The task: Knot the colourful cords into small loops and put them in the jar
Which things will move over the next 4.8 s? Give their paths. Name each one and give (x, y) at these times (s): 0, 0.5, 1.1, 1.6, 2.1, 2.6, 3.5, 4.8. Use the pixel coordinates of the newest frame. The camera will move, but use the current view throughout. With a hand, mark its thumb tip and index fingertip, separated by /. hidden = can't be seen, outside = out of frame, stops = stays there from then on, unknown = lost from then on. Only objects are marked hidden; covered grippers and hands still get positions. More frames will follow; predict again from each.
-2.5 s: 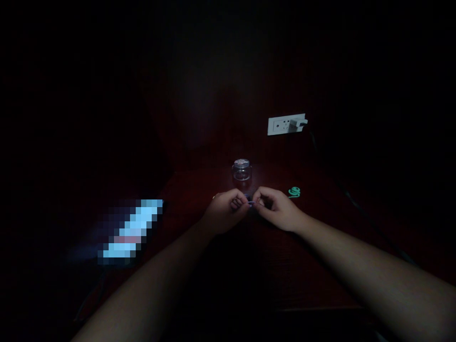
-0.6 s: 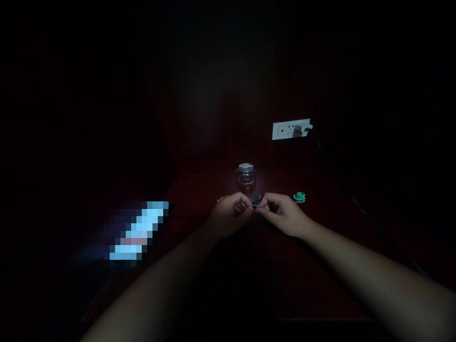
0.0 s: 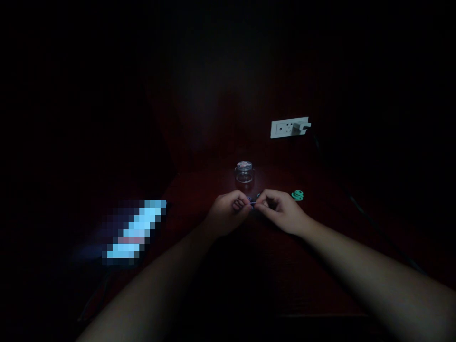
left hand: (251, 207)/(249, 208) (250, 207)/(249, 207) (250, 206)/(249, 207) (250, 206)/(250, 202) (252, 206)/(252, 206) (252, 207)/(253, 207) (252, 209)/(252, 207) (255, 214)/(253, 200)

